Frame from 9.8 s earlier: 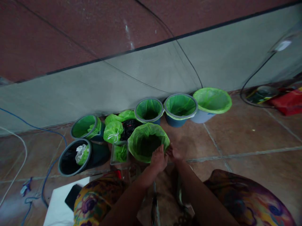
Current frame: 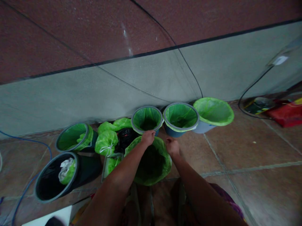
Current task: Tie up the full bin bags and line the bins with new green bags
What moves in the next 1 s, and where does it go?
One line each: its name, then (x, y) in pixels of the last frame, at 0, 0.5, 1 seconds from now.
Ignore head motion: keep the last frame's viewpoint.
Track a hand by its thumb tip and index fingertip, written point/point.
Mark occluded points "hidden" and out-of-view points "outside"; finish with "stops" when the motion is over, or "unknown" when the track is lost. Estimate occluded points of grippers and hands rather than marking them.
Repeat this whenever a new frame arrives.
left hand: (154, 134)/(156, 135) (152, 139)/(154, 139) (149, 140)/(154, 135)
right hand: (167, 141)/(165, 140) (162, 143)/(161, 145) (165, 150)/(163, 151)

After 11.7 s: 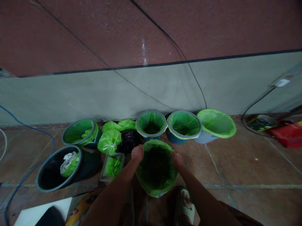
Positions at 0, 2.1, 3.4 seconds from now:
left hand: (143, 149)/(142, 149) (151, 143)/(151, 136) (136, 160)/(136, 160)

